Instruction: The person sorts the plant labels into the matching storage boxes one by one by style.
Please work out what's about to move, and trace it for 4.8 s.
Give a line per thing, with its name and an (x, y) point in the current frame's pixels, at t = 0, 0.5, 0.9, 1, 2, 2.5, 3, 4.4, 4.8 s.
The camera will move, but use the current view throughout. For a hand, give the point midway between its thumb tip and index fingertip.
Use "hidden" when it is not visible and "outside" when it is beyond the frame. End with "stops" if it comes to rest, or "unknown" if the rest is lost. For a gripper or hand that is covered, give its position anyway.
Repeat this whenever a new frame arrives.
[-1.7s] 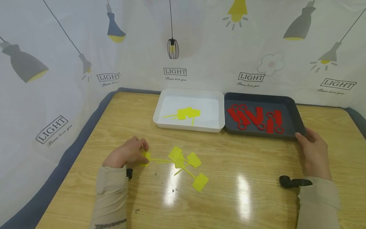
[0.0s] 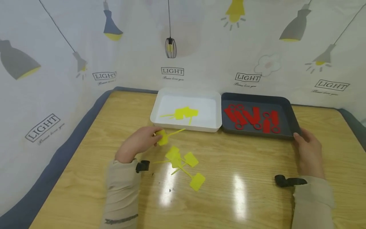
yellow plant label: (162, 137) (173, 127) (178, 123) (180, 122) (196, 117) (199, 121) (199, 123) (202, 124) (202, 124)
left hand: (164, 135) (174, 122) (177, 118) (179, 117) (194, 116) (198, 120) (199, 122) stops

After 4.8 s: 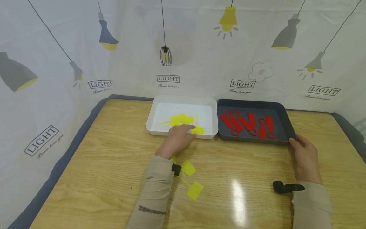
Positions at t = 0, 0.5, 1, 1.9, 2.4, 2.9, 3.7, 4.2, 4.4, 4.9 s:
yellow plant label: (195, 191) (195, 191) (195, 191) (195, 191) (195, 191) (194, 189) (199, 171) (200, 163) (199, 150) (200, 121)
left hand: (196, 130) (194, 127) (193, 133) (182, 164) (174, 167) (174, 168) (170, 166) (175, 164) (178, 157) (184, 138)

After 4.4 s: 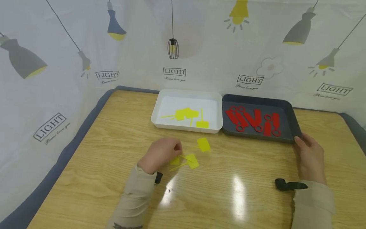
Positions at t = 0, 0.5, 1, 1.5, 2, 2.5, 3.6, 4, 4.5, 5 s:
yellow plant label: (204, 145) (206, 115) (206, 100) (207, 100) (210, 105) (209, 109) (211, 113) stops
left hand: (181, 151) (188, 132) (192, 119) (195, 118) (194, 118) (193, 122) (192, 122) (196, 120) (197, 114) (196, 123)

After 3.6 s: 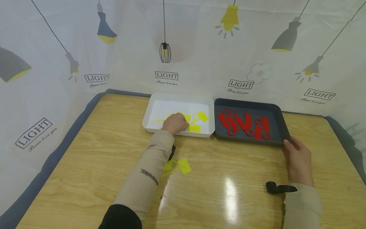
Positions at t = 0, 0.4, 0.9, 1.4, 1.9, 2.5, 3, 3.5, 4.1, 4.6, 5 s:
left hand: (184, 126) (188, 124) (189, 117) (188, 128) (182, 140) (176, 154) (170, 158) (168, 160) (169, 161) (169, 163) (168, 160)

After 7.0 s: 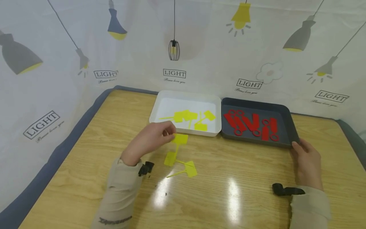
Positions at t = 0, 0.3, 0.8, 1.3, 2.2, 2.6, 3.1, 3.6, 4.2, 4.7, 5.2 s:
yellow plant label: (181, 139) (185, 135) (188, 128) (185, 117) (173, 106) (167, 105) (162, 107) (163, 110) (164, 111) (166, 112) (168, 115)
left hand: (176, 135) (180, 132) (185, 126) (182, 118) (172, 110) (168, 111) (165, 112) (166, 115) (168, 117) stops

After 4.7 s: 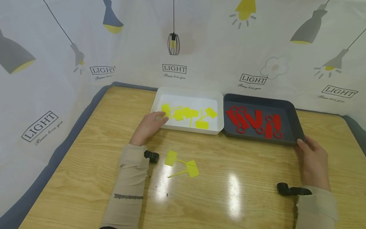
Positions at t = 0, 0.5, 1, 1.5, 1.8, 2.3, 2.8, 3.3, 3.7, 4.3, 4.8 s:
yellow plant label: (171, 158) (171, 158) (171, 158) (171, 158) (171, 158) (171, 158) (172, 157) (172, 158) (170, 159) (169, 156) (171, 144)
left hand: (168, 116) (168, 116) (167, 112) (175, 121) (179, 138) (173, 151) (173, 155) (174, 156) (173, 154) (172, 148) (172, 138)

